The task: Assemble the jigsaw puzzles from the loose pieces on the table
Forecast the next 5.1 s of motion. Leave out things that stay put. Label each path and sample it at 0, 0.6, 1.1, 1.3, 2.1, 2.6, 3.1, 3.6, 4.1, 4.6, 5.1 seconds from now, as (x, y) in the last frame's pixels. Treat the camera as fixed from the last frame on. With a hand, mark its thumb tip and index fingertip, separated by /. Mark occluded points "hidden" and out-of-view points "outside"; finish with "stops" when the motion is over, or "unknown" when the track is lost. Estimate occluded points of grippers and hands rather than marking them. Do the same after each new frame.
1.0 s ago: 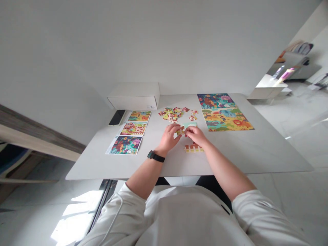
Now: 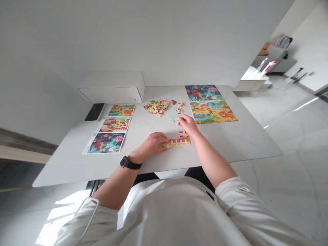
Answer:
yellow-green puzzle piece: hidden hidden hidden hidden hidden hidden (168, 105) (168, 108) (163, 121) (160, 117) (164, 117)
left hand: (167, 148)/(169, 144) (167, 146)/(171, 143) (167, 136)/(170, 134) (163, 127)/(165, 126) (156, 124)/(158, 124) (156, 124)/(158, 123) (157, 124)/(159, 124) (157, 123)/(159, 122) (160, 121)/(159, 120) (158, 119)/(155, 123) (159, 120)/(159, 121)
right hand: (178, 118)/(178, 122) (178, 119)/(177, 122) (178, 119)/(178, 123) (177, 119)/(178, 123) (181, 115)/(180, 116) (173, 105)/(173, 105) (168, 107)/(169, 105) (169, 106)/(172, 107) (163, 118)/(166, 119) (161, 122)/(164, 122) (166, 115)/(169, 118)

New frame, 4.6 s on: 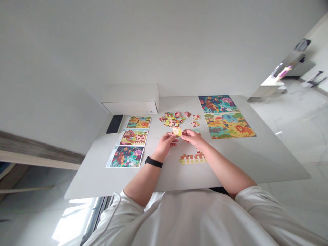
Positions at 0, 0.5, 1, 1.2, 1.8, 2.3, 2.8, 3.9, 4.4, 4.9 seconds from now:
yellow-green puzzle piece: (178, 132) (182, 132) (180, 132) (179, 133) (179, 136) (180, 134) (183, 135) (183, 134) (181, 134) (169, 141)
left hand: (177, 135)/(173, 137) (179, 136)/(176, 135) (180, 138)/(176, 138) (179, 137)/(175, 138) (176, 133)/(175, 134) (178, 136)/(175, 135) (182, 139)/(179, 139) (180, 137)/(177, 139) (180, 138)/(176, 138) (170, 136)/(170, 132)
right hand: (180, 137)/(182, 136) (185, 131)/(187, 132) (183, 134)/(185, 134) (180, 138)/(182, 137) (182, 137)/(183, 137) (182, 135)/(185, 136) (185, 133)/(184, 133) (185, 136)/(186, 135) (184, 138)/(185, 137) (203, 132)/(202, 131)

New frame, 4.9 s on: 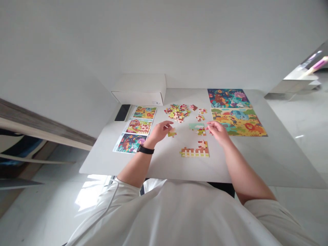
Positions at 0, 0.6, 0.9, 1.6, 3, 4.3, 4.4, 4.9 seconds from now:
left hand: (172, 128)/(173, 125) (169, 136)/(170, 132) (167, 139)/(171, 134) (166, 125)/(167, 123) (166, 126)/(168, 123) stops
right hand: (207, 126)/(206, 126) (209, 127)/(208, 127) (208, 128)/(207, 128) (208, 129)/(207, 129) (185, 111)/(183, 108) (186, 108)/(183, 103) (185, 108)/(183, 103) (186, 109)/(183, 106)

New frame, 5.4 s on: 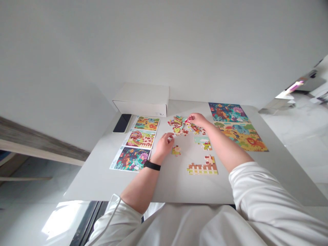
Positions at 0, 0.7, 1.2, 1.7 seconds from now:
red and white puzzle piece: (189, 120) (188, 142) (187, 146) (189, 142)
left hand: (172, 140)/(174, 135) (186, 147)/(183, 144) (184, 143)/(181, 144) (186, 148)/(182, 148)
right hand: (189, 122)/(187, 120) (190, 142)/(189, 137) (187, 150)/(188, 144) (190, 146)/(190, 143)

